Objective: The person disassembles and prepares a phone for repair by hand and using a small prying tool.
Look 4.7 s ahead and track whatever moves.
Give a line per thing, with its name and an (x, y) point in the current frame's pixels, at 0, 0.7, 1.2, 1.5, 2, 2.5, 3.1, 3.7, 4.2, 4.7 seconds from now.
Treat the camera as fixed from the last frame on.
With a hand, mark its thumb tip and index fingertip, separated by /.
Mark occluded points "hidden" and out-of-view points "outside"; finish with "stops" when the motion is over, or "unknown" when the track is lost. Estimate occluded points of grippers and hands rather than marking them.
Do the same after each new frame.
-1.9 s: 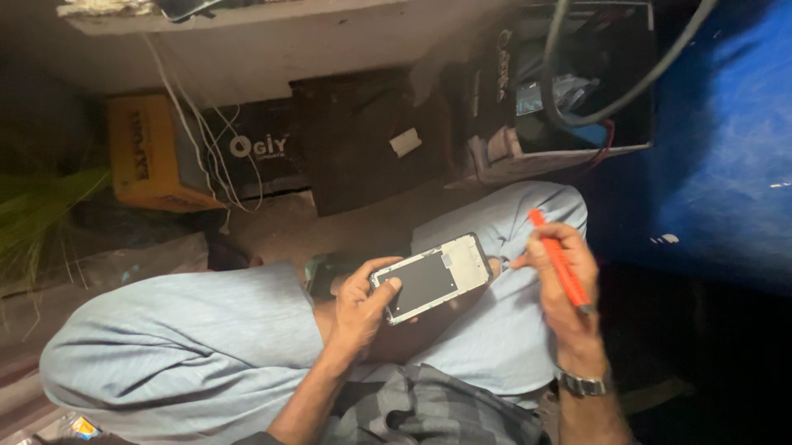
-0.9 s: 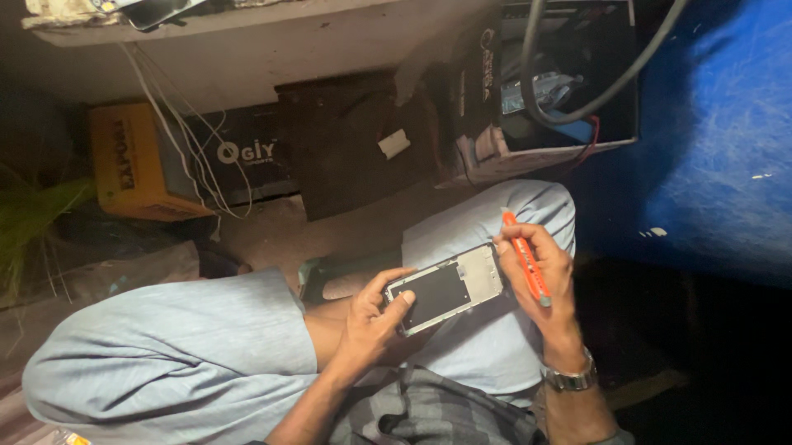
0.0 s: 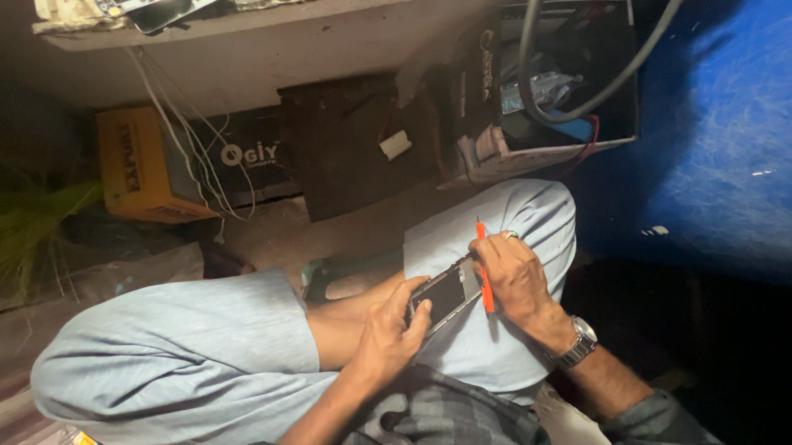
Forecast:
phone chassis with silver and black panel: (445, 297) (452, 293) (454, 287) (455, 285) (453, 287) (458, 281) stops
orange utility knife: (484, 268) (525, 261) (617, 261) (592, 266) (542, 276) (467, 316) (466, 304) (462, 307) (453, 311) (474, 299)
left hand: (427, 305)/(425, 278) (419, 298)/(421, 278) (411, 294)/(417, 275) (414, 292)/(421, 274) (416, 292)/(424, 275) (426, 288)/(431, 270) stops
right hand: (478, 264)/(475, 249) (504, 249)/(510, 237) (595, 236)/(609, 233) (566, 244)/(579, 240) (512, 262)/(521, 243) (446, 305)/(445, 286) (445, 296)/(445, 279) (444, 297)/(444, 281) (435, 301)/(434, 286) (450, 290)/(451, 273)

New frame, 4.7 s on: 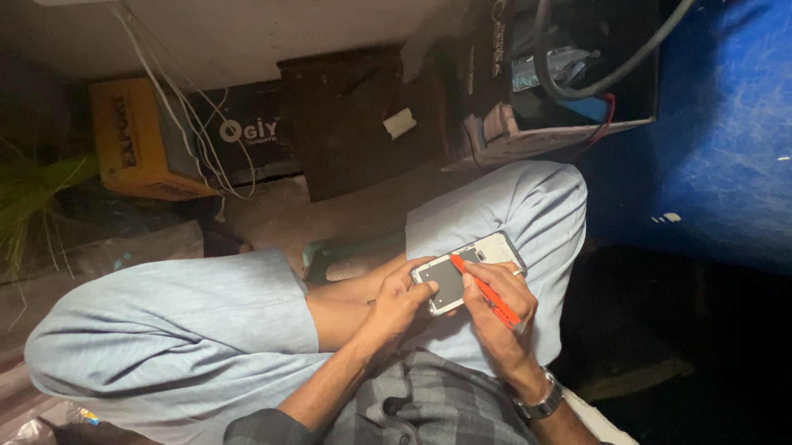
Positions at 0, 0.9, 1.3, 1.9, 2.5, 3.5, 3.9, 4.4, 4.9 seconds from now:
phone chassis with silver and black panel: (468, 272) (465, 273) (465, 274) (461, 272) (501, 297) (496, 287) stops
orange utility knife: (486, 292) (492, 290) (500, 285) (540, 274) (547, 250) (502, 281) stops
left hand: (435, 284)/(440, 263) (433, 285)/(441, 263) (433, 285)/(439, 264) (428, 284)/(432, 260) (490, 292)/(491, 285) (487, 283)/(487, 265) stops
right hand: (462, 282)/(463, 264) (472, 277)/(472, 260) (479, 271)/(480, 255) (524, 255)/(527, 239) (521, 244)/(518, 216) (498, 281)/(493, 256) stops

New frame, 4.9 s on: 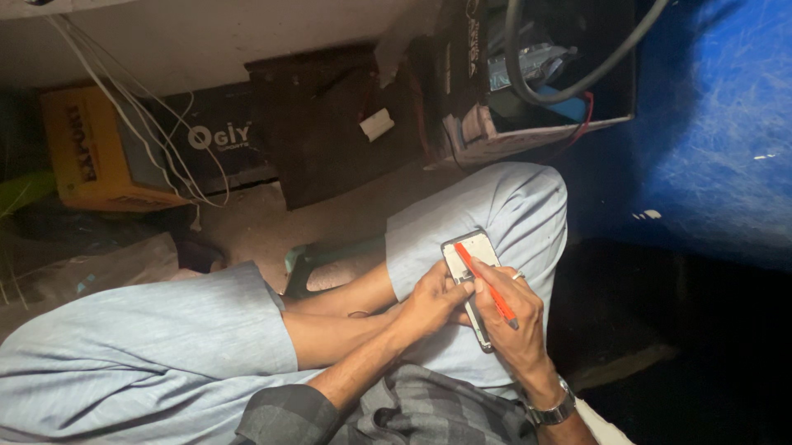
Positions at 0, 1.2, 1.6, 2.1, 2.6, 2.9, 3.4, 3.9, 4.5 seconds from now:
phone chassis with silver and black panel: (478, 288) (477, 286) (475, 287) (474, 287) (473, 287) (475, 287) (484, 307) stops
orange utility knife: (485, 283) (501, 275) (478, 282) (492, 279) (483, 283) (498, 281) (495, 231) (477, 243) (478, 242)
left hand: (470, 283)/(471, 263) (467, 283)/(468, 264) (466, 282)/(467, 263) (466, 282)/(467, 262) (466, 282)/(466, 264) (468, 283)/(468, 264) (471, 296)/(471, 276) (469, 302)/(456, 294) (469, 302)/(455, 293)
right hand: (479, 284)/(476, 259) (492, 274)/(494, 250) (473, 285)/(472, 262) (484, 279)/(484, 254) (472, 286)/(474, 260) (491, 279)/(491, 253) (468, 253)/(478, 223) (454, 256)/(465, 242) (454, 258)/(465, 239)

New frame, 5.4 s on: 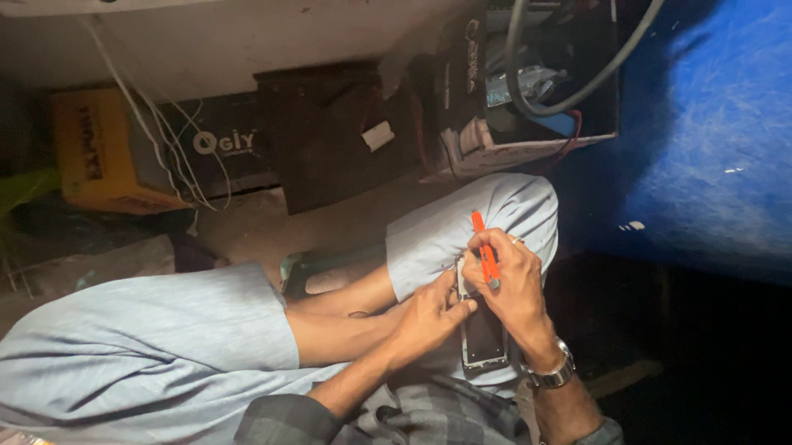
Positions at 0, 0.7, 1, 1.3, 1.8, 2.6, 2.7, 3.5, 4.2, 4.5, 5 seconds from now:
phone chassis with silver and black panel: (483, 315) (478, 299) (479, 307) (478, 307) (476, 308) (479, 310) (479, 310) (456, 337) stops
orange utility knife: (485, 248) (514, 279) (508, 289) (502, 298) (497, 299) (493, 305) (494, 305) (508, 319) (502, 319) stops
left hand: (471, 305)/(457, 292) (471, 295)/(469, 271) (464, 288)/(463, 268) (463, 291)/(459, 262) (462, 291)/(460, 262) (463, 292)/(463, 262) (463, 292)/(463, 262) (459, 304)/(475, 283) stops
right hand: (468, 257)/(477, 243) (508, 271)/(499, 249) (499, 283)/(494, 260) (492, 293)/(492, 268) (489, 296)/(487, 274) (482, 299)/(481, 276) (483, 298)/(482, 276) (497, 308)/(497, 290) (490, 310)/(487, 293) stops

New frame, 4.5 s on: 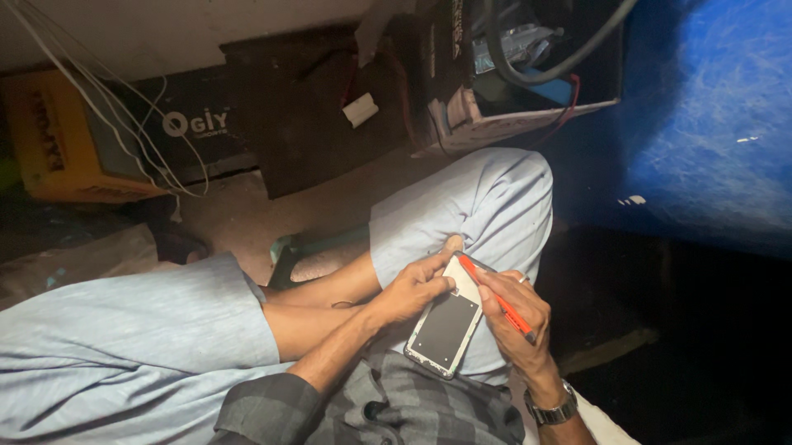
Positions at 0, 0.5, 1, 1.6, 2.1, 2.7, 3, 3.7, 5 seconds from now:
phone chassis with silver and black panel: (449, 314) (448, 313) (446, 313) (447, 312) (449, 309) (466, 278) stops
orange utility knife: (496, 297) (495, 295) (493, 297) (490, 295) (500, 296) (474, 278) (468, 276) stops
left hand: (451, 283)/(469, 263) (452, 281)/(467, 261) (450, 280)/(459, 251) (451, 279)/(460, 249) (449, 276)/(456, 248) (448, 261)/(438, 237) (448, 261)/(442, 236) (448, 260)/(437, 233) (446, 261)/(433, 232)
right hand: (482, 287)/(479, 270) (480, 284)/(480, 269) (480, 287)/(479, 271) (479, 284)/(478, 265) (487, 283)/(488, 266) (462, 273)/(461, 251) (456, 274)/(455, 250) stops

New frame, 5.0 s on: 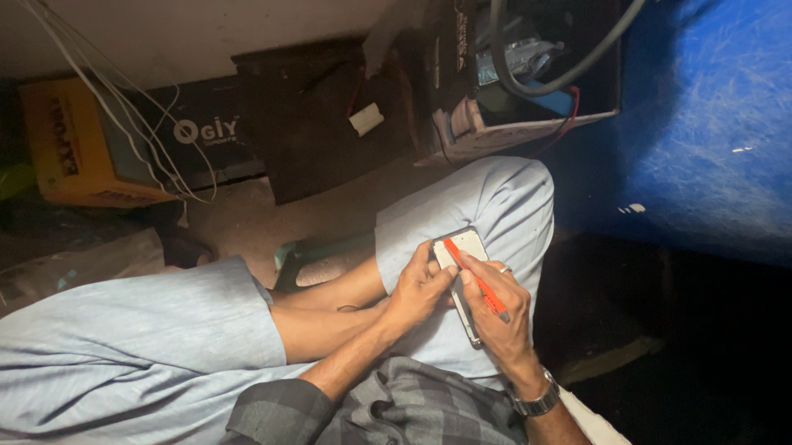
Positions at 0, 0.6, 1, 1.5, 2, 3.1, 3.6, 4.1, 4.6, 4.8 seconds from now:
orange utility knife: (476, 279) (473, 279) (477, 276) (486, 272) (478, 275) (483, 271) (490, 270) (473, 277) (474, 275) (484, 272)
right hand: (466, 276)/(463, 253) (463, 276)/(459, 255) (466, 272)/(462, 250) (475, 266)/(473, 245) (469, 272)/(465, 249) (473, 266)/(471, 245) (479, 265)/(479, 243) (463, 274)/(459, 252) (465, 273)/(460, 251) (474, 267)/(472, 245)

